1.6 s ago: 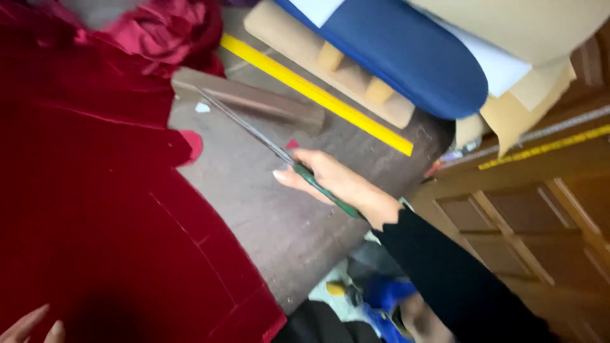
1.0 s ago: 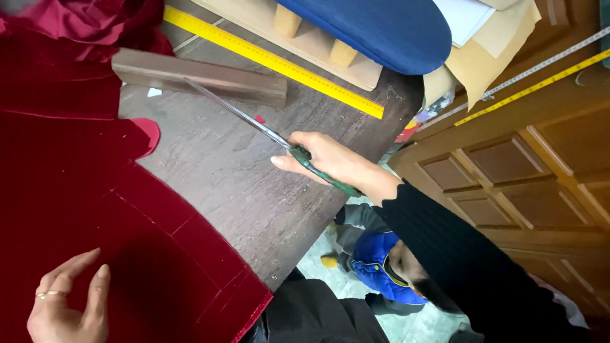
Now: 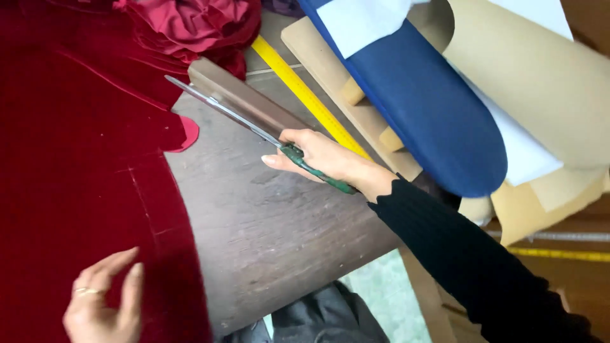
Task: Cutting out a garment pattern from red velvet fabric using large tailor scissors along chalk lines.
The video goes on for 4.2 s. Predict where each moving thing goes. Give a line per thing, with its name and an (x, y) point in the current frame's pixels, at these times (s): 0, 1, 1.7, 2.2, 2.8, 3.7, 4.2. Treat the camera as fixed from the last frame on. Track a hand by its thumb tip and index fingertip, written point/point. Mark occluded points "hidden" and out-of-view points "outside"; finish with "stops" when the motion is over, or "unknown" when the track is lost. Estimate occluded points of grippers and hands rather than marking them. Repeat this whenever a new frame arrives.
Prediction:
large green-handled tailor scissors: (272, 140) (233, 130) (256, 140) (249, 139) (244, 140) (236, 178) (214, 209)
left hand: (135, 263)/(132, 251) (233, 236)/(221, 224) (207, 193)/(186, 179) (205, 185)/(183, 171) (201, 182)/(172, 171) (186, 188)/(164, 176) (158, 205)/(149, 188)
right hand: (262, 159)/(297, 155) (233, 151)/(254, 147) (251, 148)/(277, 151) (246, 135)/(271, 149) (241, 139)/(268, 154) (233, 178)/(254, 197) (208, 206)/(222, 236)

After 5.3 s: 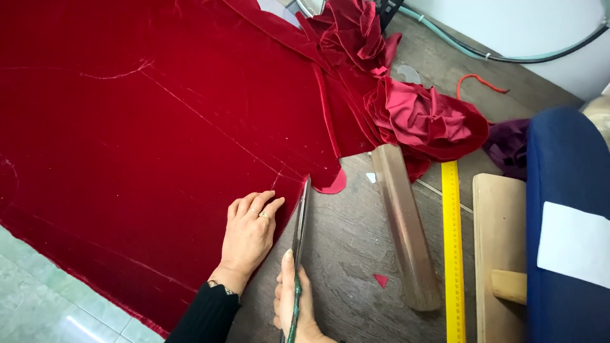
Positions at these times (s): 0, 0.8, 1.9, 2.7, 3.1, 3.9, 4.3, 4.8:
large green-handled tailor scissors: (296, 257) (295, 256) (342, 246) (379, 210) (384, 195) stops
left hand: (272, 212)/(282, 198) (272, 212)/(281, 198) (272, 212)/(282, 198) (303, 214)/(296, 192) stops
right hand: (292, 248)/(283, 281) (291, 246)/(281, 281) (337, 244)/(339, 277) (372, 208)/(390, 235) (377, 193)/(398, 217) (379, 202)/(405, 201) (376, 200)/(407, 202) (379, 198)/(405, 215)

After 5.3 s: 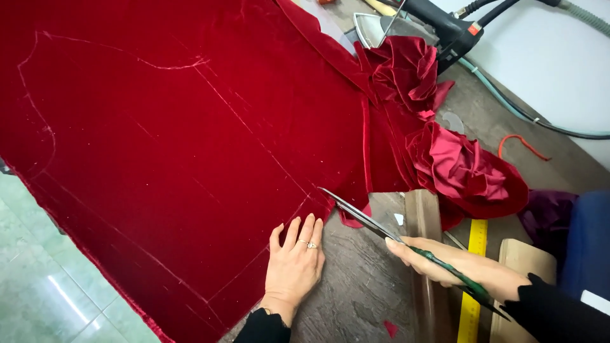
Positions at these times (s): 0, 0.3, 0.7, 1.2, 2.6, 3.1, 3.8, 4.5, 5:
large green-handled tailor scissors: (402, 244) (397, 243) (398, 244) (395, 244) (371, 240) (366, 233) (358, 225) (340, 208) (339, 206)
right hand: (387, 239)/(411, 263) (383, 241)/(407, 261) (382, 245)/(410, 255) (380, 247)/(407, 260) (358, 239)/(384, 254) (355, 226)/(375, 253) (342, 221)/(367, 240) (327, 201)/(346, 227) (327, 198)/(343, 227)

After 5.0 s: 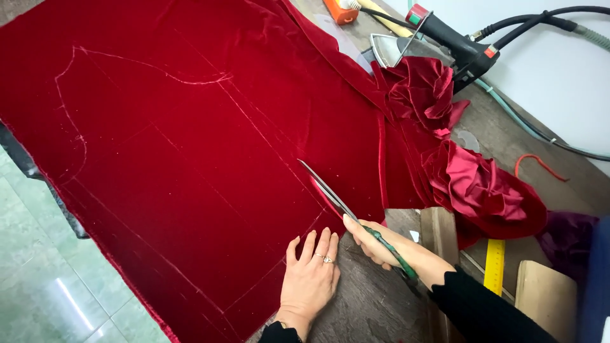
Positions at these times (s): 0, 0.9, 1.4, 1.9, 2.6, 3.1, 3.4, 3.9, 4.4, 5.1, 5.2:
large green-handled tailor scissors: (356, 221) (345, 209) (342, 207) (329, 191) (328, 187) (313, 174) (312, 173) (301, 160) stops
right hand: (344, 212)/(360, 241) (329, 202)/(349, 226) (323, 199)/(349, 222) (311, 181)/(328, 213) (309, 178)/(332, 206) (293, 164)/(320, 188) (291, 165)/(322, 186) (280, 150)/(311, 173) (282, 152)/(300, 181) (285, 148)/(304, 176) (285, 148)/(303, 176)

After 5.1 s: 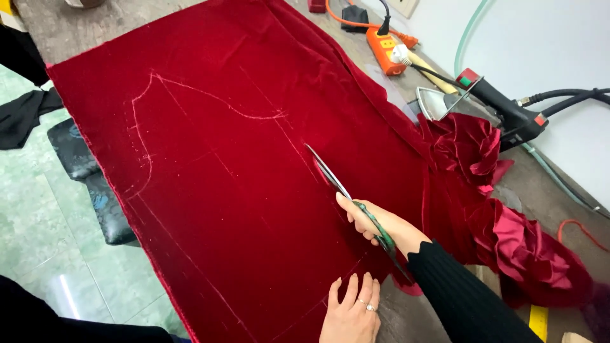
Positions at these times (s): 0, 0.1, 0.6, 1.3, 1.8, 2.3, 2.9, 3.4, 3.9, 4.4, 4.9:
large green-handled tailor scissors: (352, 201) (351, 201) (353, 205) (354, 204) (350, 199) (343, 196) (338, 186) (335, 182) (334, 180) (325, 170) (324, 169)
left hand: (374, 311)/(377, 281) (373, 310)/(376, 281) (378, 313)/(377, 282) (375, 312)/(377, 281) (371, 306)/(376, 284) (369, 307)/(375, 286) (375, 303)/(374, 288) (374, 299)/(375, 286) (372, 298)/(373, 287) (372, 289)/(373, 286) (373, 291)/(374, 286)
right hand: (338, 192)/(351, 219) (338, 192)/(350, 220) (338, 194)/(353, 221) (337, 193)/(357, 219) (334, 189)/(351, 219) (325, 184)/(345, 210) (321, 175)/(337, 204) (315, 172)/(333, 195) (315, 170)/(338, 195) (307, 159)/(326, 187) (304, 160)/(332, 181)

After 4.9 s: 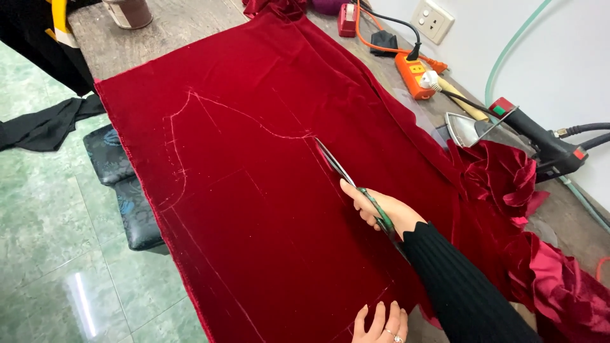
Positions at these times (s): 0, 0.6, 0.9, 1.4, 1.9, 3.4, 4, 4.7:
large green-handled tailor scissors: (358, 189) (349, 178) (349, 181) (406, 216) (469, 315) outside outside outside
left hand: (401, 317)/(403, 311) (403, 315)/(404, 312) (402, 318)/(404, 312) outside/(404, 311) outside/(386, 317) outside outside outside
right hand: (338, 179)/(366, 201) (331, 168)/(346, 196) (329, 172)/(352, 190) (387, 208)/(399, 234) (453, 327)/outside outside outside outside

